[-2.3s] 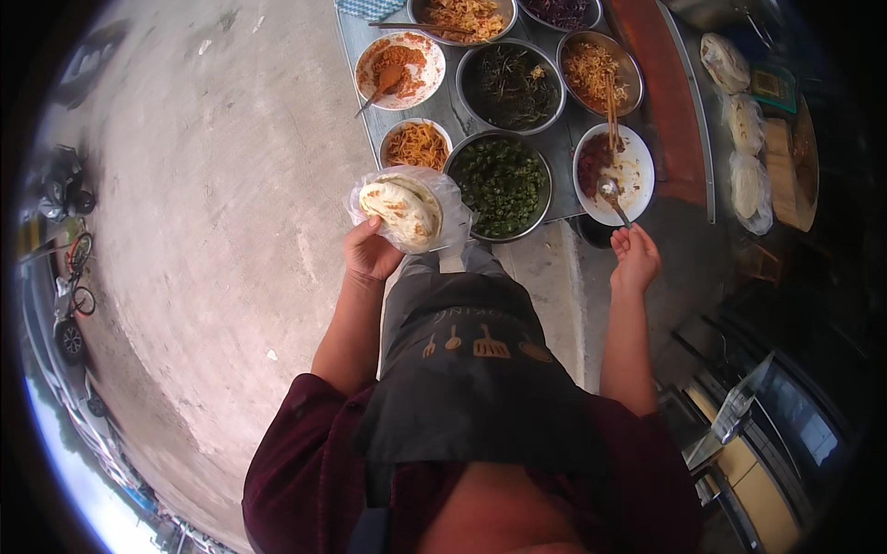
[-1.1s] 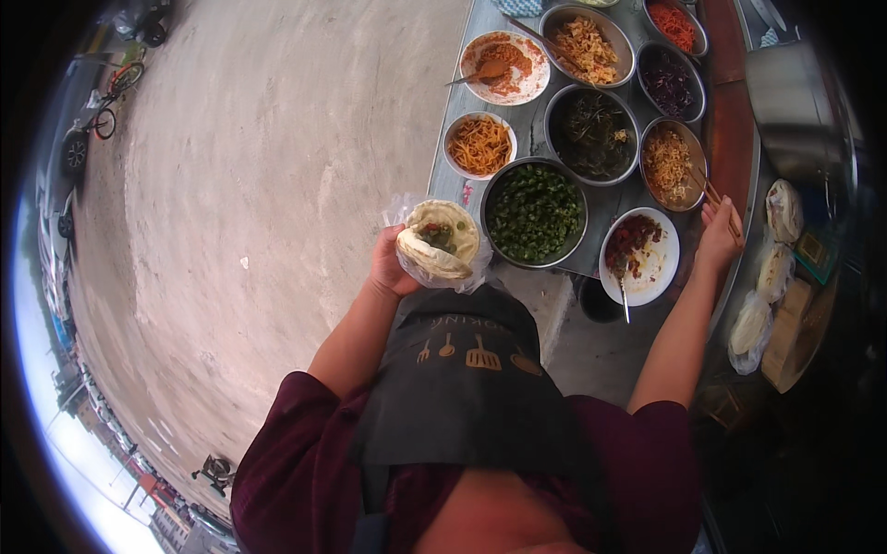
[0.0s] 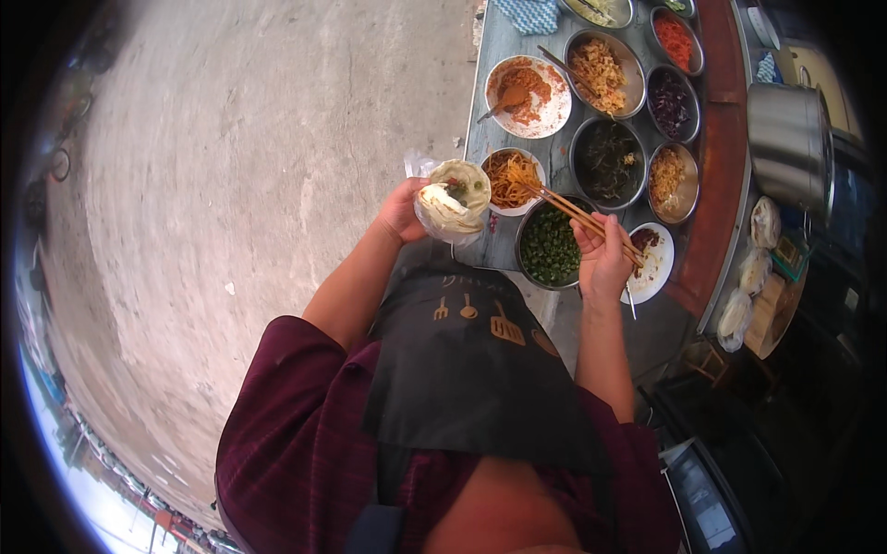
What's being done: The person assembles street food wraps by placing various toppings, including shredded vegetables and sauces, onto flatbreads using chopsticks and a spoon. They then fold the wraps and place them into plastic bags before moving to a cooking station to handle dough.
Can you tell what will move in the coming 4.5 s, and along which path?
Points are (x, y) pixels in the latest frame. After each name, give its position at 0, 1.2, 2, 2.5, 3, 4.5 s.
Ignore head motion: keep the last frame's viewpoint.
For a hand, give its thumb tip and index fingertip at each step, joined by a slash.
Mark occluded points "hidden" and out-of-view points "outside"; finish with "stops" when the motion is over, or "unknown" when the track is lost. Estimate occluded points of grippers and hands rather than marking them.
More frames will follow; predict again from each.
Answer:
flatbread in clear plastic bag: (453, 199) (554, 200) (613, 227) (620, 218) (647, 189) (542, 183)
pair of long wooden chopsticks: (585, 219) (686, 268) (682, 218) (726, 234) (767, 269) (636, 189)
left hand: (426, 179)/(461, 180) (523, 159)/(564, 168) (600, 180)/(623, 206) (611, 184)/(625, 199) (638, 159)/(651, 171) (508, 153)/(543, 156)
right hand: (616, 219)/(598, 216) (705, 283)/(686, 268) (692, 229)/(678, 219) (736, 262)/(725, 246) (775, 299)/(769, 281) (652, 193)/(635, 188)

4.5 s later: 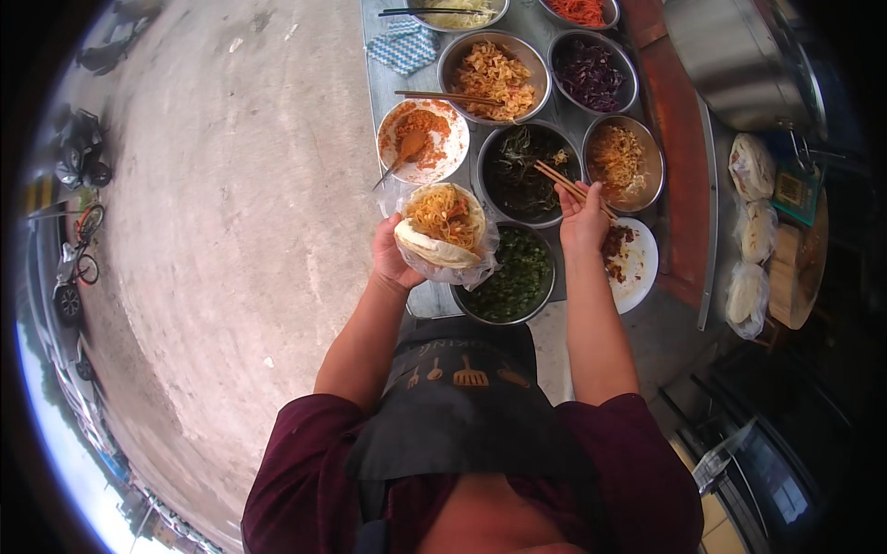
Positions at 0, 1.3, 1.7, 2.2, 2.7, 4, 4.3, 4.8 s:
flatbread in clear plastic bag: (442, 229) (495, 199) (491, 205) (508, 194) (428, 174) (357, 15) (461, 4) outside
pair of long wooden chopsticks: (572, 188) (623, 188) (613, 177) (609, 222) (635, 223) (543, 103) (510, 36) outside
left hand: (393, 214)/(439, 199) (450, 180)/(491, 173) (447, 189)/(486, 181) (467, 172)/(507, 169) (373, 153)/(430, 148) outside/(386, 3) outside/(484, 5) outside
right hand: (599, 184)/(580, 185) (629, 180)/(619, 178) (638, 169)/(623, 171) (665, 224)/(636, 220) (681, 261)/(654, 232) (579, 145)/(558, 127) (550, 75)/(526, 48) outside

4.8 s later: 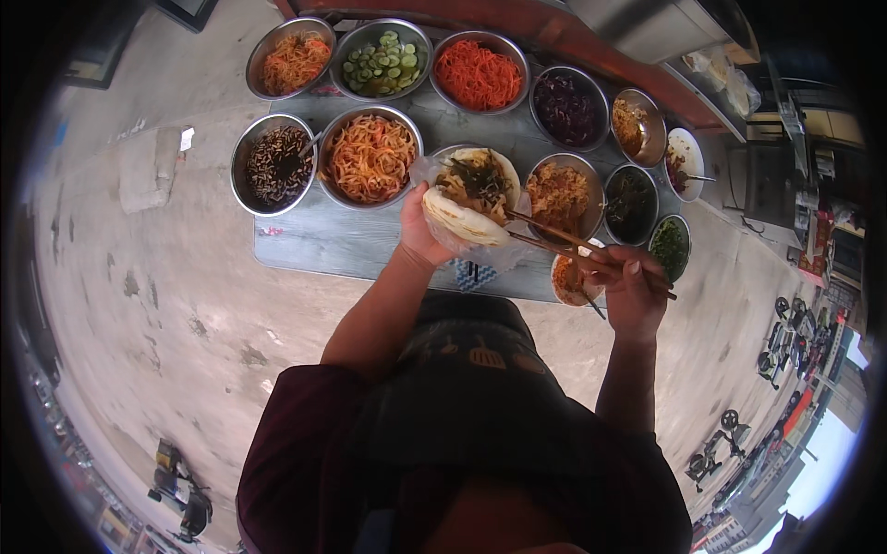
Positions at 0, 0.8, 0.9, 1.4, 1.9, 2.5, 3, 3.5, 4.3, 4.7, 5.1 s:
flatbread in clear plastic bag: (471, 198) (382, 242) (393, 241) (448, 191) (472, 163) (497, 156) (517, 157) (524, 158) (539, 117) (461, 111) (418, 123)
pair of long wooden chopsticks: (589, 252) (510, 196) (516, 194) (539, 207) (592, 203) (590, 124) (583, 113) (591, 123) (626, 146) (590, 85) (534, 82)
left hand: (416, 180)/(473, 168) (334, 244)/(375, 217) (349, 239)/(389, 217) (396, 183)/(444, 164) (418, 147)/(470, 137) (442, 140)/(484, 128) (467, 138)/(508, 134) (485, 135)/(519, 136) (498, 95)/(536, 94) (414, 100)/(461, 87) (370, 120)/(412, 103)
right hand: (641, 257)/(618, 245) (527, 179)/(516, 187) (544, 178)/(528, 185) (584, 196)/(558, 193) (650, 217)/(626, 206) (605, 121)/(593, 121) (608, 114)/(593, 113) (617, 121)/(597, 121) (638, 134)/(617, 134) (626, 75)/(605, 77) (547, 66)/(534, 74)

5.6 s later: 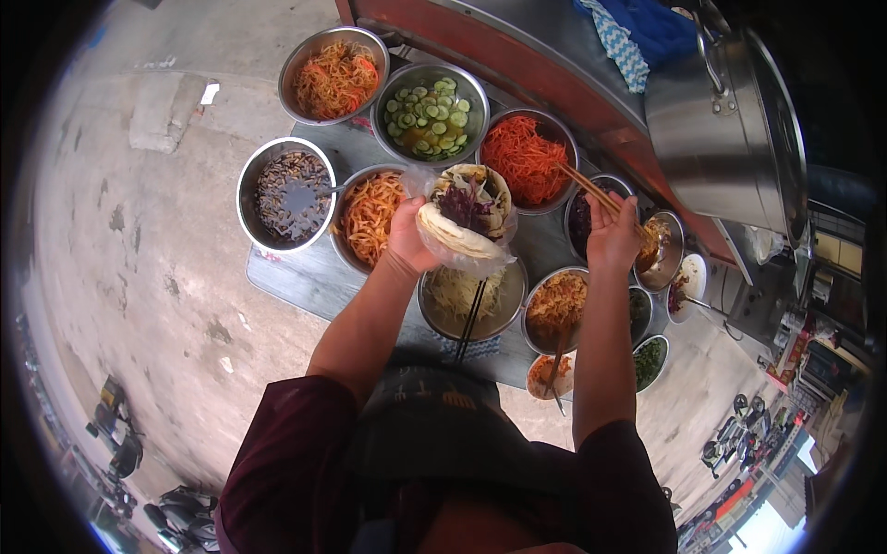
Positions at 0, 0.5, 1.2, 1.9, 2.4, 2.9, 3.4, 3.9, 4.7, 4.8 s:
flatbread in clear plastic bag: (466, 215) (465, 205) (469, 208) (476, 185) (405, 209) (372, 246) (380, 239) (395, 194) (393, 203) (387, 211)
pair of long wooden chopsticks: (603, 199) (617, 201) (613, 201) (607, 227) (572, 184) (472, 126) (476, 108) (501, 115) (536, 147) (514, 135)
left hand: (421, 194)/(466, 186) (417, 186)/(465, 177) (423, 187)/(469, 179) (418, 166)/(476, 151) (340, 207)/(396, 173) (315, 251)/(363, 215) (323, 242)/(373, 211) (340, 195)/(388, 168) (337, 207)/(382, 176) (332, 218)/(378, 183)
right hand: (636, 199)/(614, 196) (644, 196)/(620, 190) (651, 205)/(625, 198) (678, 238)/(642, 223) (631, 182)/(592, 174) (485, 120)/(479, 121) (491, 89)/(480, 97) (558, 105)/(528, 112) (600, 142)/(565, 139) (549, 118)/(526, 123)

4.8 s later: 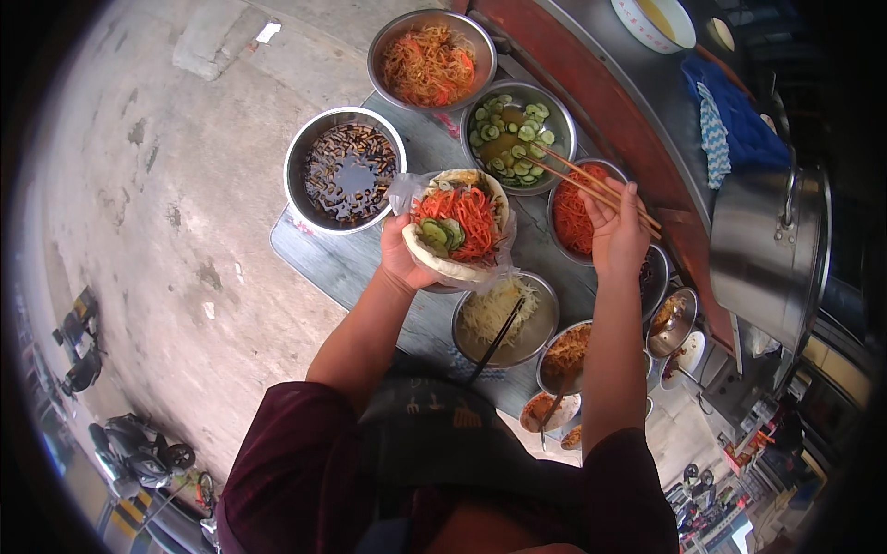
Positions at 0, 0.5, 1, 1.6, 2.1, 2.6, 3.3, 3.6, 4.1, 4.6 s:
flatbread in clear plastic bag: (456, 226) (450, 257) (448, 238) (472, 192) (423, 201) (391, 220) (393, 208) (396, 200) (431, 149) (565, 286)
pair of long wooden chopsticks: (597, 190) (537, 169) (555, 170) (565, 234) (568, 171) (480, 59) (521, 53) (535, 48) (658, 53) (627, 355)
left hand: (397, 215)/(453, 193) (389, 243)/(447, 224) (383, 229)/(440, 207) (406, 182)/(467, 160) (348, 200)/(412, 162) (326, 225)/(381, 187) (326, 215)/(383, 175) (330, 207)/(392, 164) (365, 146)/(430, 117) (468, 267)/(572, 244)
right hand: (636, 187)/(611, 182) (551, 162)/(540, 160) (585, 165)/(565, 166) (637, 237)/(605, 234) (637, 176)/(599, 166) (487, 36)/(477, 42) (569, 47)/(538, 51) (584, 45)/(552, 48) (753, 116)/(710, 94) (667, 370)/(649, 358)

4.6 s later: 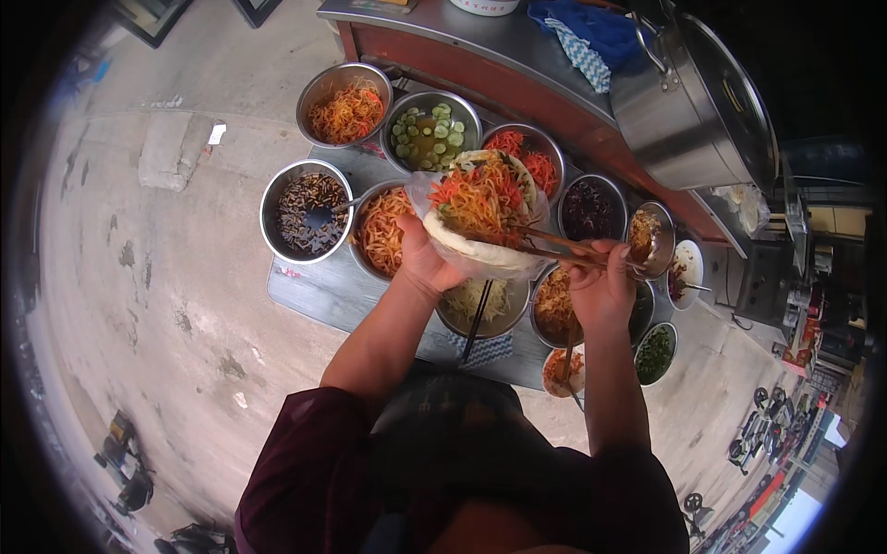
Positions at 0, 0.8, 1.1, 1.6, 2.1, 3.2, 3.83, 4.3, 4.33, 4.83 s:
flatbread in clear plastic bag: (482, 212) (589, 344) (590, 353) (621, 358) (618, 411) (613, 442) (587, 423) (521, 433) (520, 436) (516, 422)
pair of long wooden chopsticks: (578, 253) (639, 250) (627, 246) (638, 267) (638, 267) (638, 267) (638, 267) (638, 267) (638, 267) hidden
metal spoon coated in orange sauce: (570, 386) (570, 386) (570, 386) (570, 386) (570, 386) (570, 386) (570, 386) (570, 386) (570, 386) (587, 373)
left hand: (391, 219)/(480, 182) (557, 369)/(575, 314) (563, 385)/(578, 327) (595, 385)/(613, 328) (593, 452)/(617, 375) (601, 478)/(630, 417) (555, 440)/(577, 388) (500, 444)/(522, 409) (497, 443)/(519, 410) (483, 412)/(517, 396)
right hand: (627, 252)/(601, 247) (668, 256)/(649, 247) (631, 250)/(619, 256) (659, 400)/(653, 399) (640, 450)/(656, 414) (608, 465)/(637, 419) (592, 476)/(618, 428) (563, 449)/(560, 449) (570, 438)/(568, 436) (599, 382)/(596, 375)

